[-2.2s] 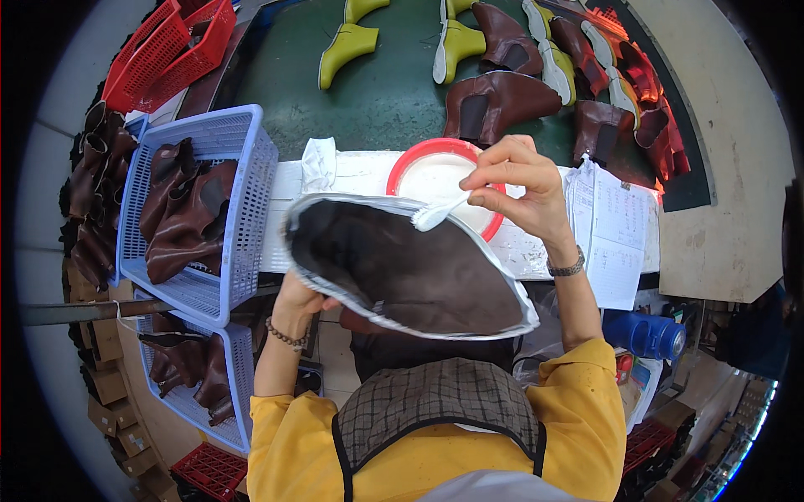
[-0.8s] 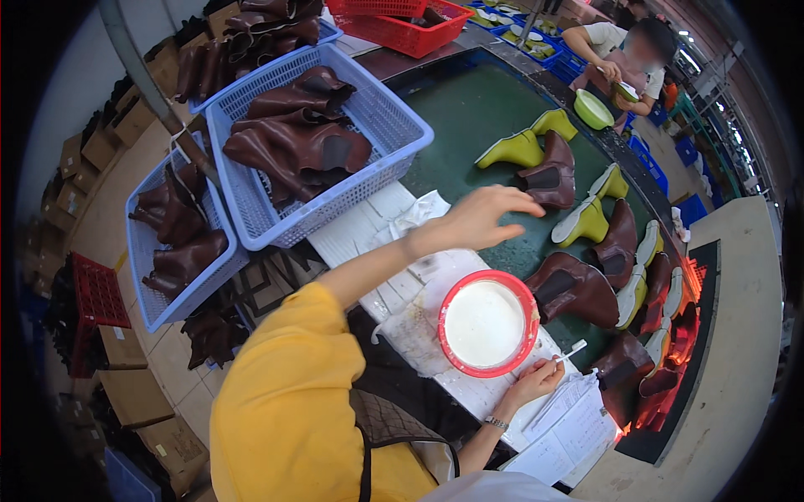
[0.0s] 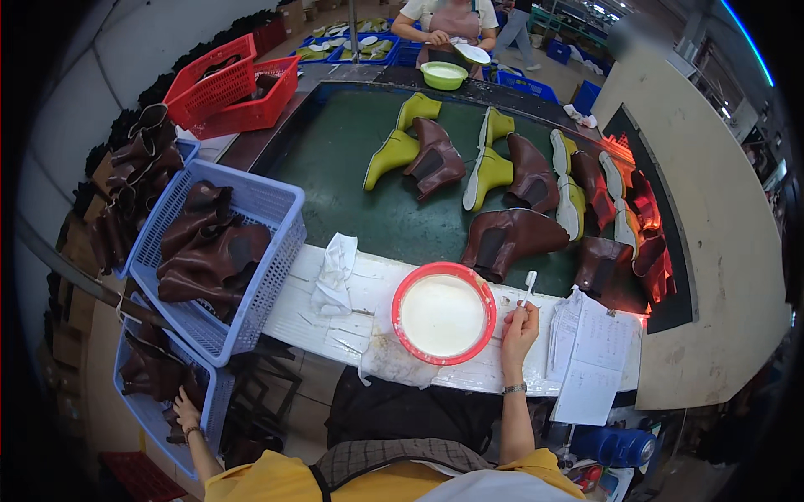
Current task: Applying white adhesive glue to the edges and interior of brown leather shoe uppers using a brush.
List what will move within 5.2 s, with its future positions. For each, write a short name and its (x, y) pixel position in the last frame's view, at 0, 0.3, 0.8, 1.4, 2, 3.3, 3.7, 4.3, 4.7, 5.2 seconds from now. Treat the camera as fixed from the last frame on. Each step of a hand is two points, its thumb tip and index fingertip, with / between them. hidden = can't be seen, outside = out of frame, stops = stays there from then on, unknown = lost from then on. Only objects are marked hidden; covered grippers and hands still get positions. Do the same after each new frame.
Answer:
white and purple toothbrush: (526, 294) (527, 291) (533, 286) (441, 323) (460, 317) (477, 323) (482, 319) (430, 331) (451, 301) (433, 347)
brown leather boot upper: (186, 399) (169, 369) (256, 337) (387, 384) (366, 367) (345, 300) (350, 306) (364, 302) (377, 302) (374, 263)
left hand: (199, 412)/(174, 387) (177, 388)/(162, 379) (253, 347)/(237, 324) (389, 390)/(411, 344) (386, 350)/(388, 335) (364, 300)/(336, 249) (338, 364)/(338, 298) (345, 348)/(338, 313) (355, 345)/(347, 310) (367, 305)/(348, 269)
right hand: (520, 305)/(517, 302) (520, 306)/(518, 302) (525, 300)/(523, 294) (426, 334)/(440, 318) (474, 320)/(473, 310) (486, 322)/(488, 318) (495, 329)/(501, 323) (446, 336)/(449, 329) (458, 310)/(461, 299) (445, 352)/(449, 340)

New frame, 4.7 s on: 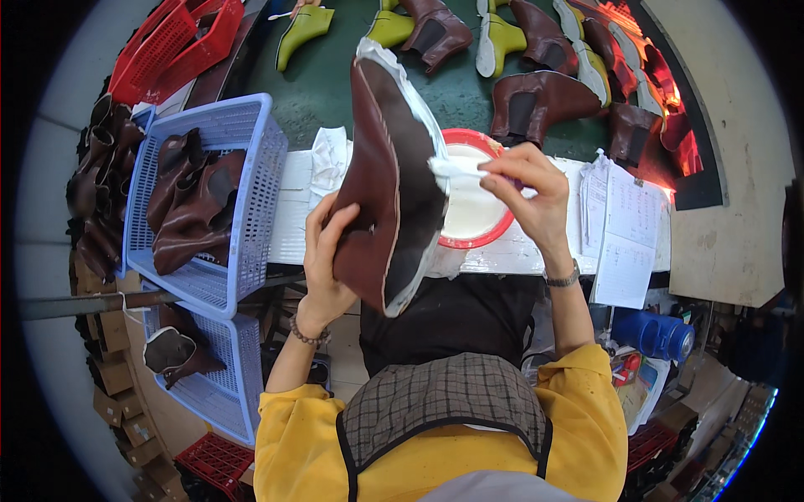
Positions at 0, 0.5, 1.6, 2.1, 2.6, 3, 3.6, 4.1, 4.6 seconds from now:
white and purple toothbrush: (475, 173) (464, 231) (501, 203) (470, 187) (472, 186) (540, 161) (533, 160) stops
brown leather boot upper: (387, 188) (373, 136) (368, 232) (421, 264) (407, 254) (359, 166) (432, 94) (440, 90) (440, 90)
left hand: (371, 248)/(352, 207) (374, 197)/(342, 156) (287, 288)/(295, 271) (336, 296)/(366, 240) (323, 296)/(348, 240) (304, 248)/(331, 197) (381, 124)/(378, 107) (249, 132)/(248, 113) (334, 117)/(344, 100)
right hand: (485, 182)/(487, 168) (480, 235)/(482, 220) (511, 207)/(509, 194) (490, 190)/(489, 180) (484, 186)/(482, 173) (539, 184)/(535, 181) (535, 179)/(534, 178) (526, 170)/(526, 174) (521, 167)/(526, 171)

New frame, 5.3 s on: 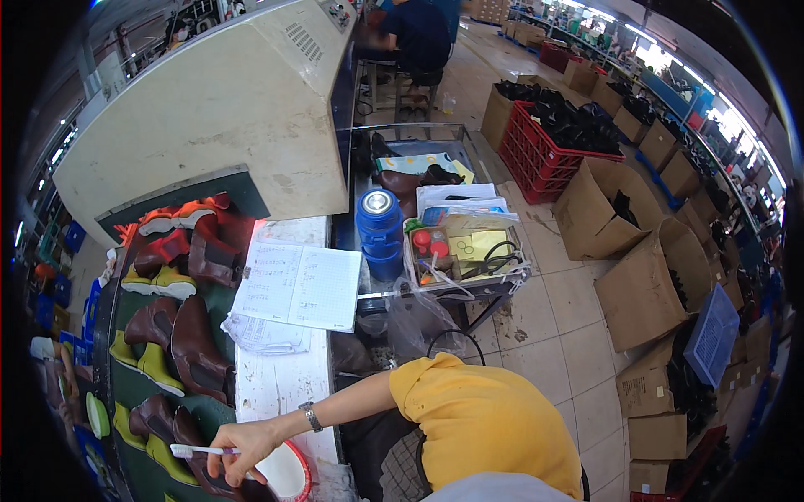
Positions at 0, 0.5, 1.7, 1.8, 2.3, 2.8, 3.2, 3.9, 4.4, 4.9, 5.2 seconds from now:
white and purple toothbrush: (209, 451) (215, 464) (250, 430) (246, 426) (259, 470) (269, 472) (239, 481) outside (262, 436) (225, 458) (248, 459)
brown leather boot upper: hidden outside outside outside (351, 501) outside outside outside outside (303, 478) (283, 491)
right hand: (236, 478)/(221, 472) (248, 491)/(236, 480) (260, 440)/(244, 422) (254, 425)/(246, 413) (254, 460)/(245, 459) (271, 465)/(262, 465) (246, 478)/(236, 477) outside (259, 427)/(254, 424) (228, 448)/(220, 444) (251, 452)/(240, 452)

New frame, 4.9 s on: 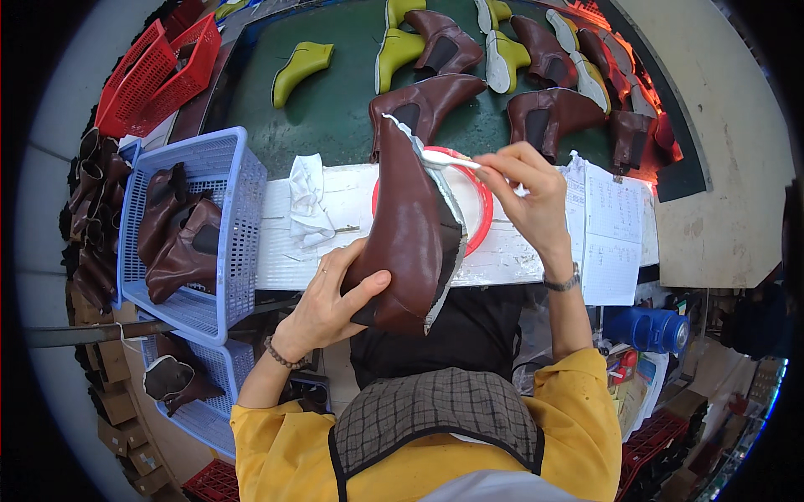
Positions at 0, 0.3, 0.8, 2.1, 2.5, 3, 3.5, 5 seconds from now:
white and purple toothbrush: (465, 163) (476, 201) (460, 248) (468, 204) (442, 207) (442, 183) (523, 155) (511, 150)
brown leather boot upper: (408, 238) (383, 209) (344, 169) (363, 265) (408, 304) (389, 267) (366, 66) (372, 48)
left hand: (374, 313)/(390, 271) (379, 300)/(320, 209) (361, 238)/(297, 219) (310, 266)/(340, 201) (310, 268)/(358, 219) (285, 258)/(347, 229) (356, 86)/(339, 60) (176, 419)/(172, 406)
right hand: (485, 173)/(489, 163) (486, 208)/(488, 193) (474, 250)/(477, 236) (486, 210)/(485, 197) (463, 206)/(458, 192) (462, 188)/(461, 177) (519, 169)/(515, 170) (511, 166)/(508, 166)

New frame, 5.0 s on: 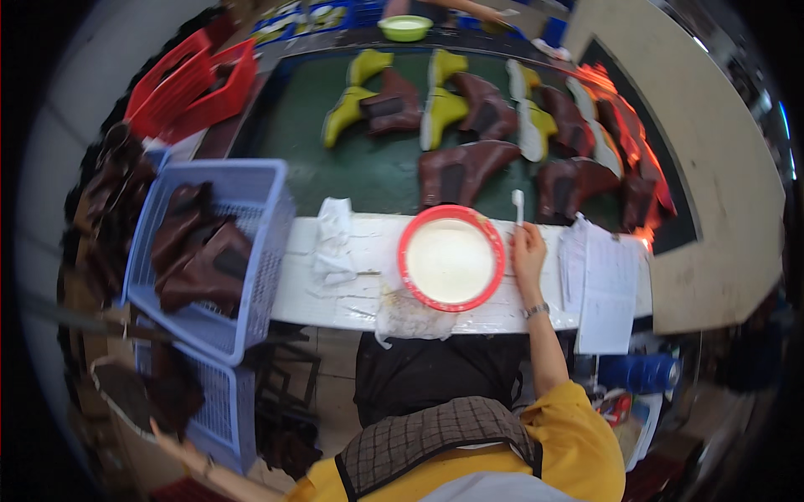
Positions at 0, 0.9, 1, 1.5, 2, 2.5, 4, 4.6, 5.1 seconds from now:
white and purple toothbrush: (519, 213) (517, 215) (517, 213) (487, 258) (491, 258) (470, 255) (459, 266) (465, 267) (444, 303)
brown leather boot upper: (144, 395) (350, 266) (352, 265) (332, 277) (364, 288) (400, 329) (368, 247) (377, 219) (369, 202)
left hand: (156, 428)/(153, 415) (363, 279)/(321, 219) (364, 276)/(324, 216) (310, 259)/(301, 244) (347, 266)/(341, 247) (408, 288)/(408, 277) (351, 311)/(337, 268) (371, 291)/(346, 261) (364, 263)/(355, 245)
right hand: (519, 228)/(516, 227) (515, 230)/(512, 227) (516, 231)/(512, 227) (495, 266)/(499, 261) (506, 268)/(507, 261) (487, 256)/(489, 244) (474, 271)/(475, 262) (472, 274)/(475, 260) (461, 308)/(460, 296)

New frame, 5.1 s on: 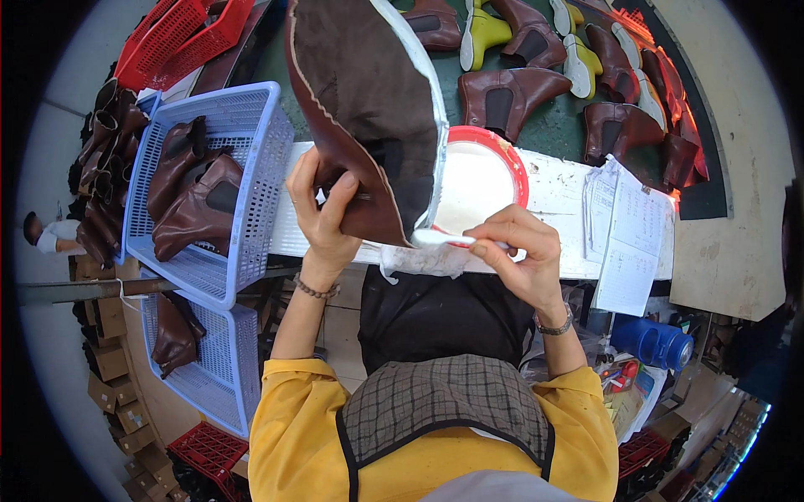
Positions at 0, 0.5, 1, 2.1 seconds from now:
white and purple toothbrush: (457, 240) (507, 182) (492, 186) (482, 185)
brown leather boot upper: (367, 119) (378, 241) (394, 265) (428, 277)
left hand: (366, 191)/(350, 171) (307, 275)/(296, 216) (308, 254)/(312, 213) (336, 270)/(354, 217)
right hand: (477, 247)/(477, 233) (516, 188)/(519, 177) (511, 191)/(510, 178) (494, 189)/(494, 172)

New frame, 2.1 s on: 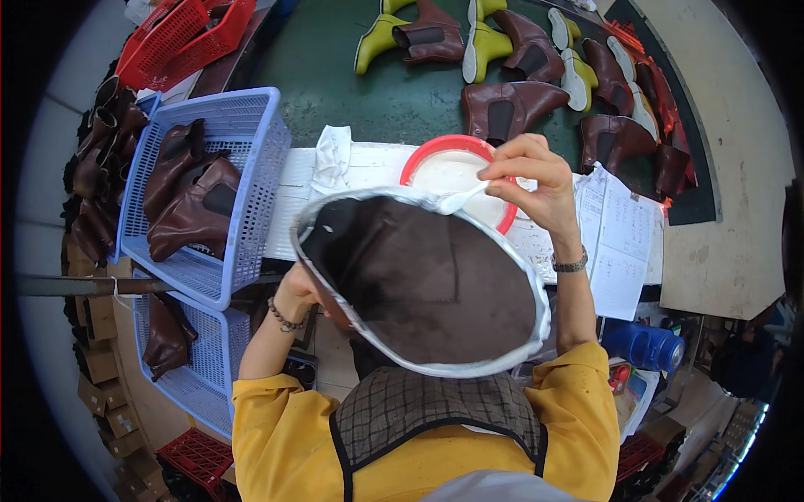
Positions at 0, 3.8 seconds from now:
white and purple toothbrush: (475, 191) (525, 230)
right hand: (486, 196)/(486, 179) (417, 290)/(424, 226)

